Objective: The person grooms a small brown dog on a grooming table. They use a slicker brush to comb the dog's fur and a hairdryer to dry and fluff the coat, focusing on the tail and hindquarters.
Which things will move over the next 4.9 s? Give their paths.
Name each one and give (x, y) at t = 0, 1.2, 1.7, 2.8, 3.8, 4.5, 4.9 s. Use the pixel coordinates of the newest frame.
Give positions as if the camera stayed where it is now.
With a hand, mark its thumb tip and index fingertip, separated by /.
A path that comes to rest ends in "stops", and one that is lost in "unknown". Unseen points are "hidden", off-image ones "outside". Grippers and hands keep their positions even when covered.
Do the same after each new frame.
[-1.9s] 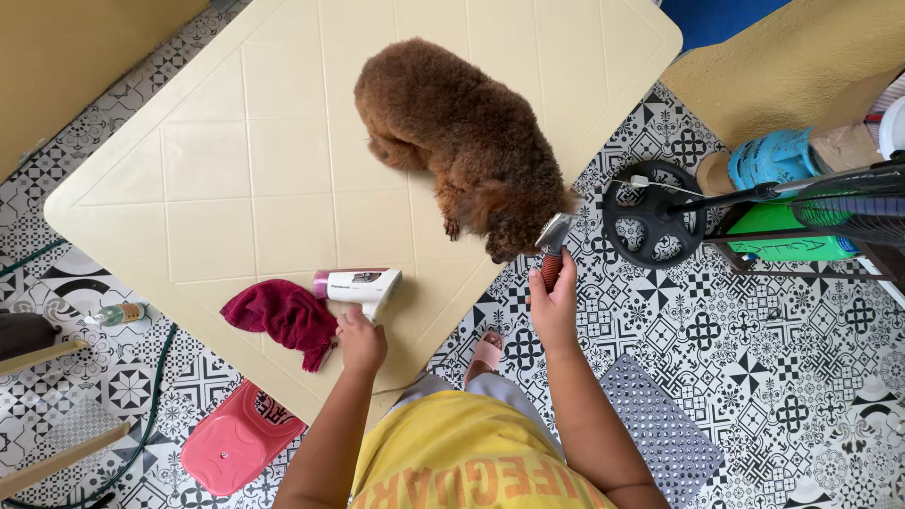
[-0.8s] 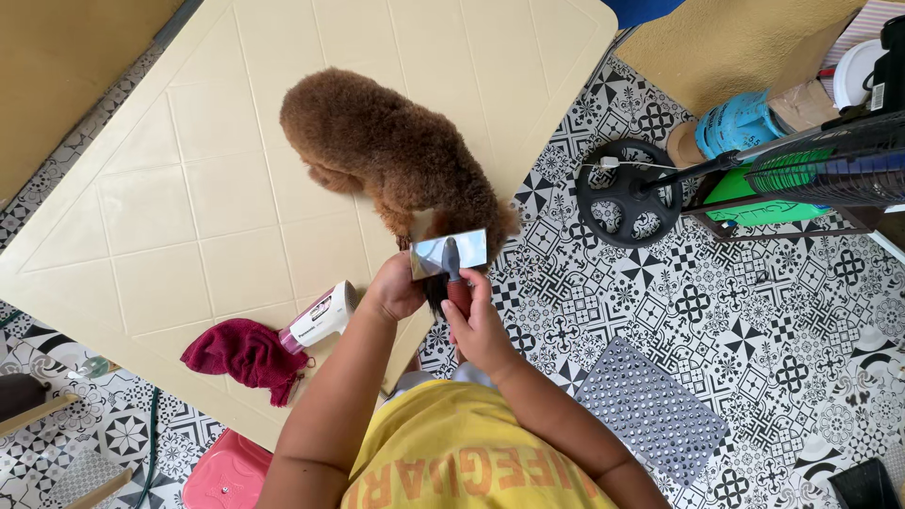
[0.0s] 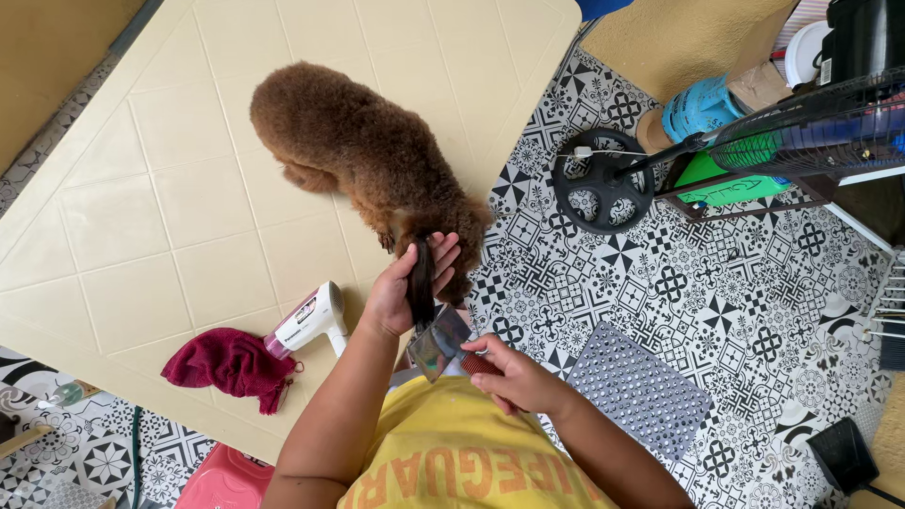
slicker brush with red-brown handle: (448, 346) (398, 348) (401, 337) (431, 287) (451, 291) (412, 276) (400, 305)
left hand: (413, 244)/(442, 236) (408, 252)/(439, 229) (414, 252)/(445, 227) (430, 215)/(423, 186) (425, 199)/(434, 202) (414, 221)/(447, 213) (414, 225)/(441, 216)
right hand: (475, 379)/(463, 351) (433, 382)/(422, 352) (418, 372)/(419, 338) (429, 316)/(437, 288) (456, 319)/(461, 295) (422, 306)/(419, 319) (420, 328)/(421, 344)

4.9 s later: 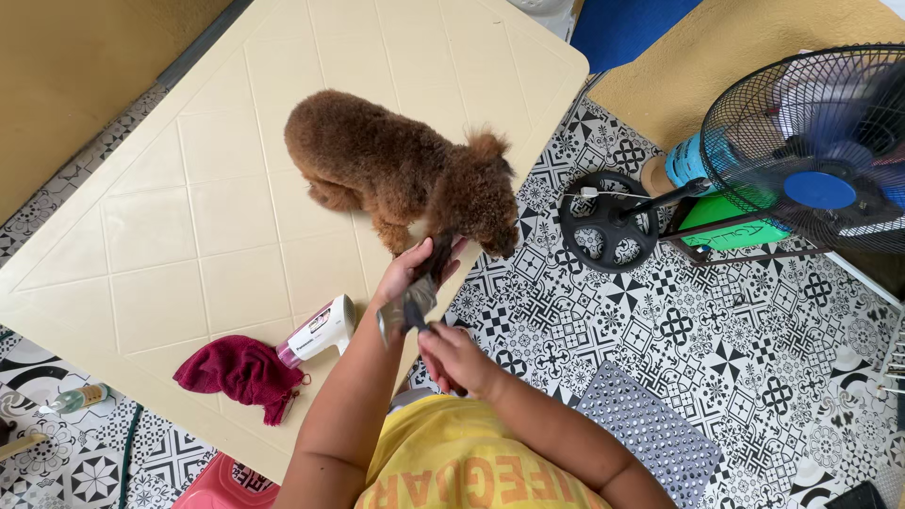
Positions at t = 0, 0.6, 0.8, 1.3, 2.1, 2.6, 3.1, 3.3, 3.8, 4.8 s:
white and pink hair dryer: (321, 331) (321, 331) (330, 339) (327, 332) (634, 201) (614, 182) (586, 176) (587, 163) (576, 141) (608, 142)
slicker brush with red-brown handle: (410, 312) (408, 378) (411, 322) (410, 296) stops
small brown dog: (393, 164) (401, 174) (401, 174) (401, 174) (400, 165) (413, 165) (425, 166) (427, 166) (421, 175) (435, 178)
left hand: (427, 240)/(453, 234) (391, 312)/(400, 312) (383, 356)/(354, 353) (400, 369)/(385, 350) (449, 252)/(449, 242) (472, 242)/(464, 218) (446, 223)/(456, 215) (435, 220)/(442, 213) (415, 233)/(422, 230) (458, 219)/(452, 225)
right hand: (425, 338)/(425, 354) (439, 391)/(439, 383) (425, 341)/(433, 326) (390, 369)/(385, 346) (614, 270)/(611, 255) (603, 253)/(599, 234) (596, 249)/(595, 230) (598, 240)/(595, 221) (591, 218)/(584, 198) (626, 224)/(619, 215)

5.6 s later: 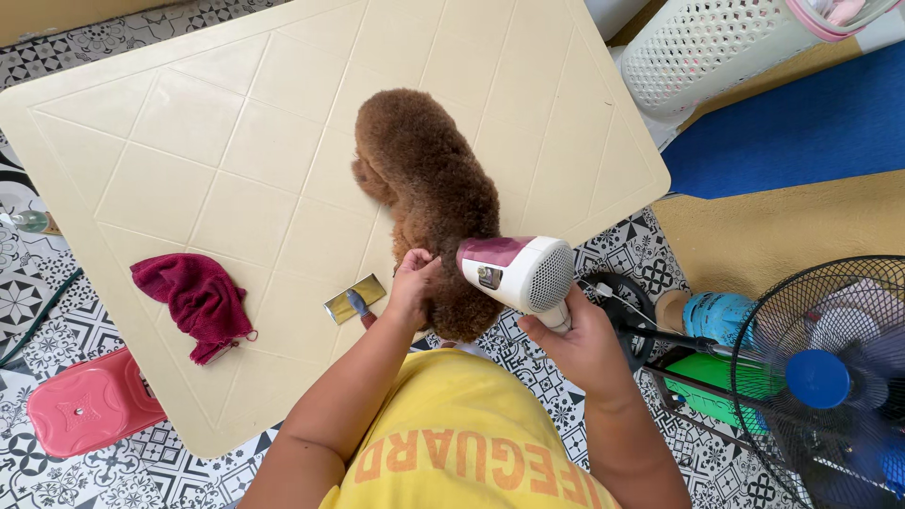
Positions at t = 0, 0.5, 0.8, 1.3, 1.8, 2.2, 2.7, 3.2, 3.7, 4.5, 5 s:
white and pink hair dryer: (520, 273) (428, 232) (411, 226) (629, 242) (586, 286) (591, 291) (614, 309) (599, 318) (583, 325) (571, 332) (569, 300)
small brown dog: (431, 198) (434, 171) (432, 167) (431, 189) (362, 192) (369, 190) (468, 193) (392, 173) (467, 165) (386, 163) (373, 176)
left hand: (439, 254)/(432, 252) (449, 260)/(466, 255) (458, 278)/(471, 272) (486, 279)/(488, 268) (438, 268)/(438, 261) (461, 291)/(446, 279) (508, 196)/(495, 186) (434, 286)/(436, 264) (439, 219)/(456, 202) (421, 284)/(429, 279) (357, 199)/(362, 218)
right hand: (522, 319)/(534, 280) (454, 272)/(473, 250) (441, 265)/(460, 235) (635, 276)/(632, 266) (590, 320)/(589, 307) (595, 321)/(588, 312) (614, 339)/(604, 329) (603, 346)/(593, 338) (588, 354)/(580, 346) (578, 361)/(568, 354) (576, 329)/(563, 324)

